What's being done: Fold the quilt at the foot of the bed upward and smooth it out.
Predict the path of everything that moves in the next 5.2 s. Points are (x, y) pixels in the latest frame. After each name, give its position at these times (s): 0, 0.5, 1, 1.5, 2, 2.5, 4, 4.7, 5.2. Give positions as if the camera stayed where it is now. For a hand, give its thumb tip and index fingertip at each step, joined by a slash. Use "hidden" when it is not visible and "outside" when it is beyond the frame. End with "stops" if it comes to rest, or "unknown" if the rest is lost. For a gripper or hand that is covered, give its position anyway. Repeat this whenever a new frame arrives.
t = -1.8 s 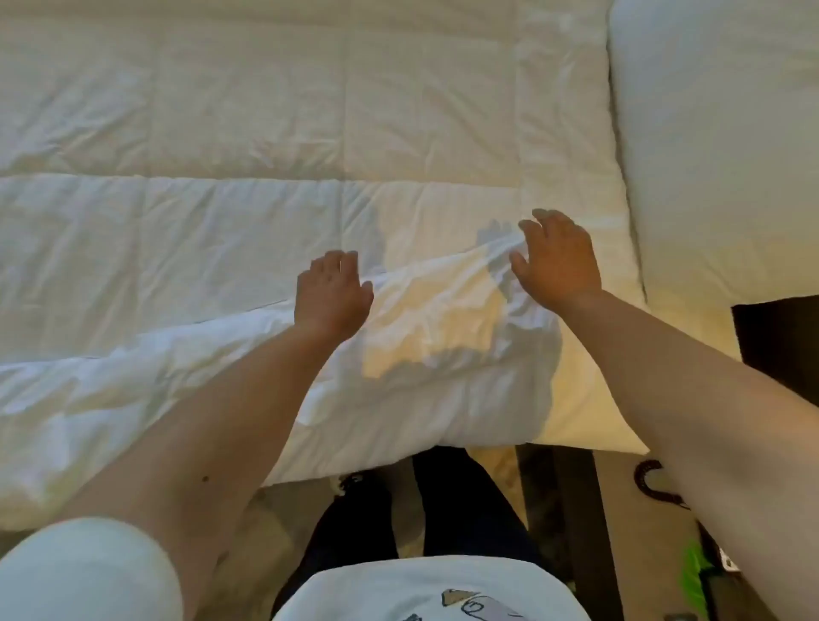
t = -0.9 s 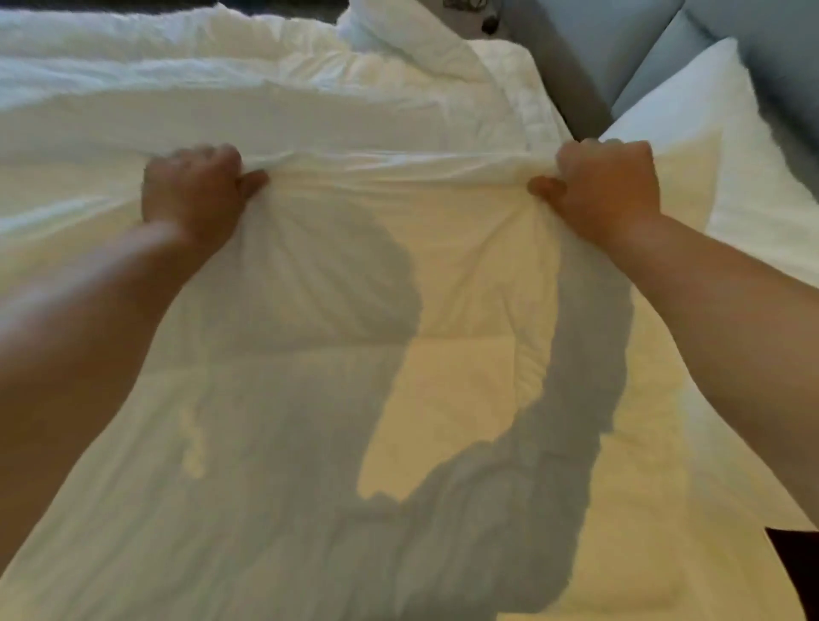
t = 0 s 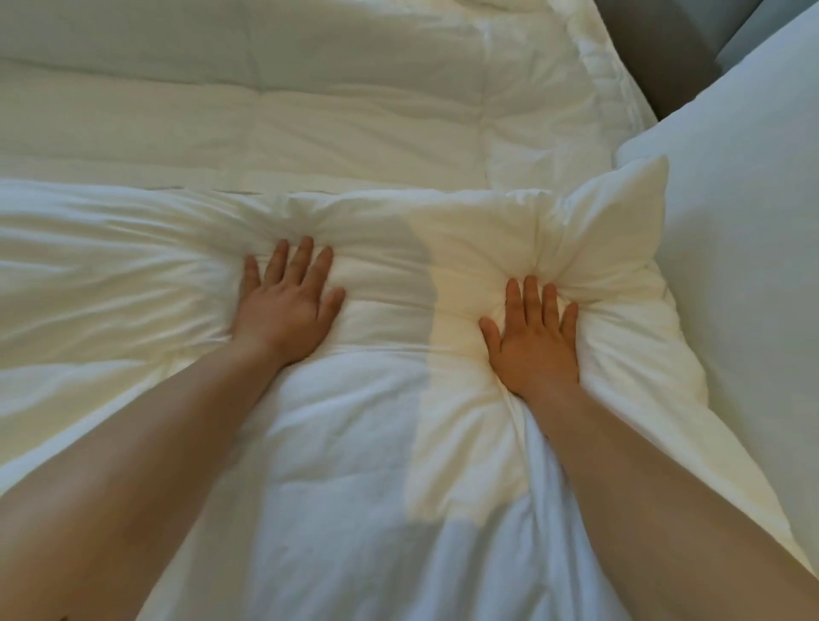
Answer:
white quilt: (371, 307) (155, 329) outside outside outside outside outside outside outside
left hand: (338, 285)/(323, 245) (137, 471)/(134, 414) outside outside outside outside outside unknown
right hand: (487, 320)/(516, 284) (431, 389)/(457, 350) (24, 442)/(98, 359) outside/(49, 343) outside/(50, 334) outside outside/(10, 222) outside outside

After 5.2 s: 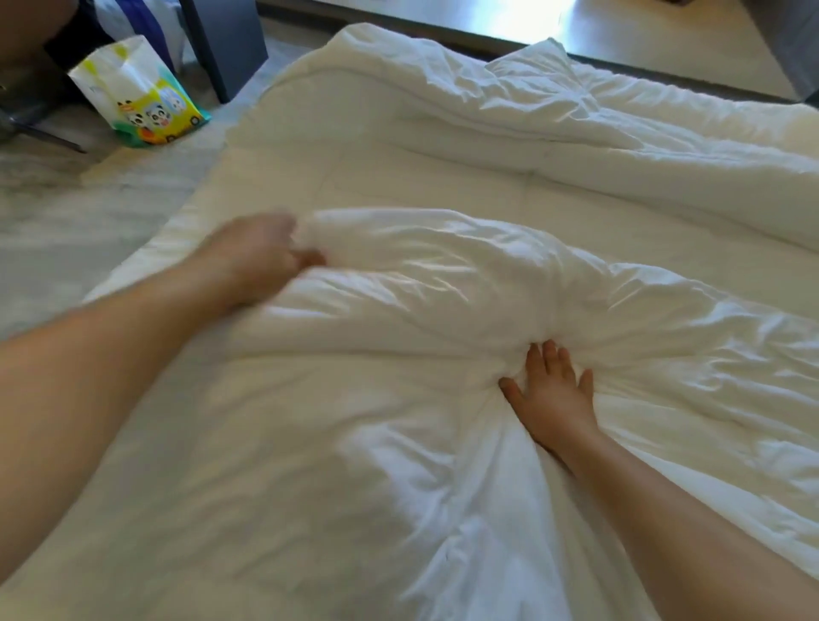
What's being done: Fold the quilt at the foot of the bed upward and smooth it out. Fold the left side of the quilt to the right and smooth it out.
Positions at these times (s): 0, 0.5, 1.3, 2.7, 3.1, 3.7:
white quilt: (461, 346) (422, 315) (364, 323) (365, 250) (371, 249) (433, 330)
left hand: (327, 259)/(296, 248) (295, 301)/(268, 266) (151, 221)/(125, 216) (343, 320)/(332, 285) (344, 313)/(333, 285) (349, 351)/(336, 331)
right hand: (506, 374)/(535, 342) (402, 326)/(417, 291) (429, 256)/(428, 249) (464, 113)/(468, 101) (389, 37)/(394, 42) (600, 338)/(659, 367)

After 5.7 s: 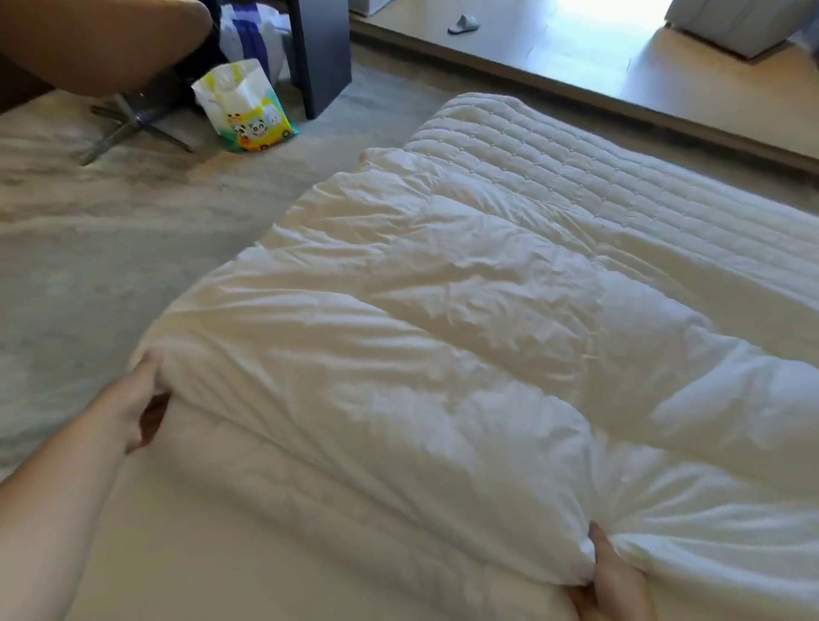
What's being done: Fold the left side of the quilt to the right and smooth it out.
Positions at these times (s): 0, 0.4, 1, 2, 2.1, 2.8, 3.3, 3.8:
white quilt: (512, 384) (503, 383) (488, 382) (639, 423) (657, 424) (759, 500) outside outside

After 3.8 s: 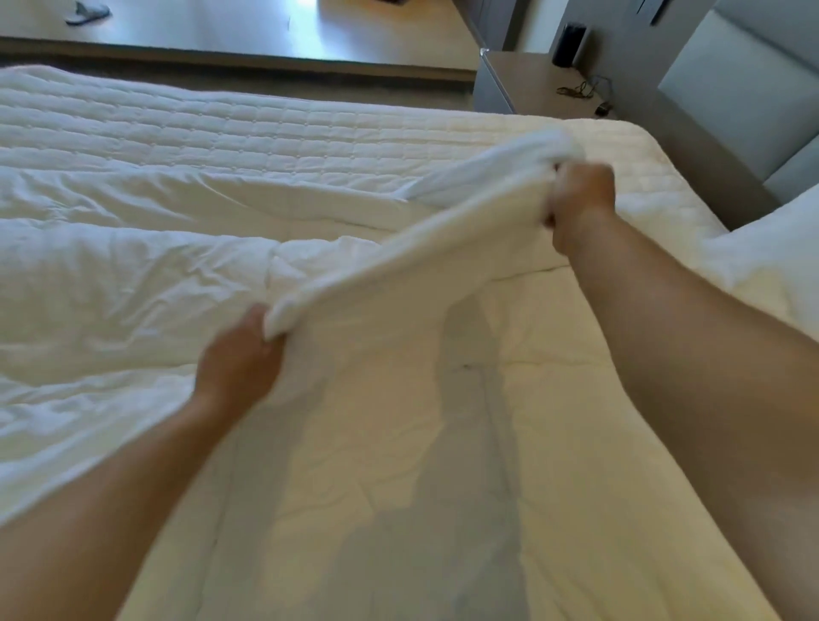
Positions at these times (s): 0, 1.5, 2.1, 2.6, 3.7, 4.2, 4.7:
white quilt: (358, 371) (469, 380) (486, 384) (451, 384) (465, 404) (525, 352) (595, 326)
left hand: (278, 320)/(269, 316) (396, 477)/(395, 449) (442, 500)/(427, 437) (439, 590)/(435, 539) (391, 458)/(383, 419) unknown
right hand: (557, 174)/(544, 176) outside/(810, 556) (801, 581)/(797, 589) (598, 483)/(610, 446) (590, 465)/(605, 439) (672, 329)/(672, 305) (658, 294)/(656, 265)

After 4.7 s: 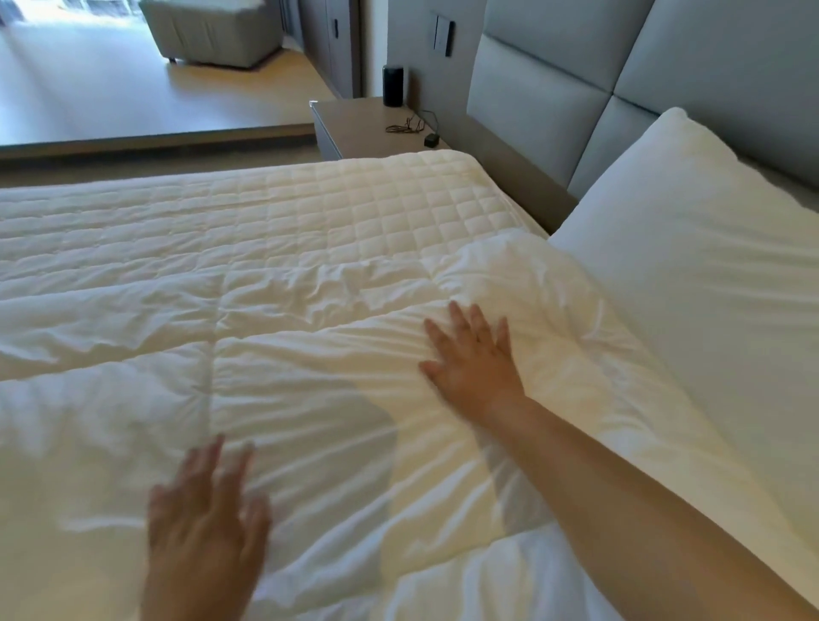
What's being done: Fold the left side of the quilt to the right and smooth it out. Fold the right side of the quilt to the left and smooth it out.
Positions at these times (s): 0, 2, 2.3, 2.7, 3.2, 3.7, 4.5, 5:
white quilt: (333, 429) hidden hidden outside outside outside outside outside

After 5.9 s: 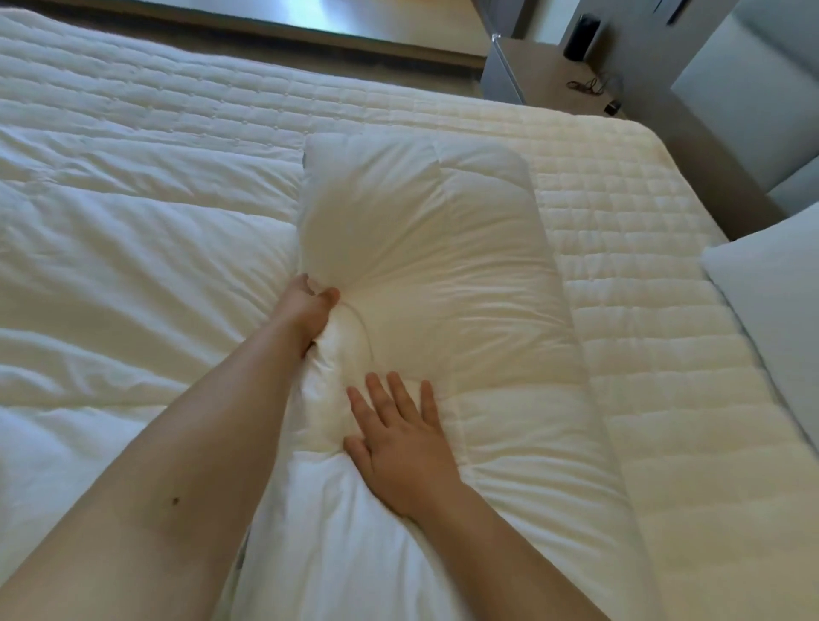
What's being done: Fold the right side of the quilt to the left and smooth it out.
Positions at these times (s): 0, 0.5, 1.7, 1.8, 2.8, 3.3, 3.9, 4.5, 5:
white quilt: (307, 371) (232, 383) outside outside outside outside (142, 375) (191, 355) (126, 359)
left hand: (336, 290)/(329, 287) (299, 446)/(289, 404) outside outside unknown
right hand: (351, 433)/(353, 382) (285, 575)/(316, 501) outside/(10, 438) outside unknown

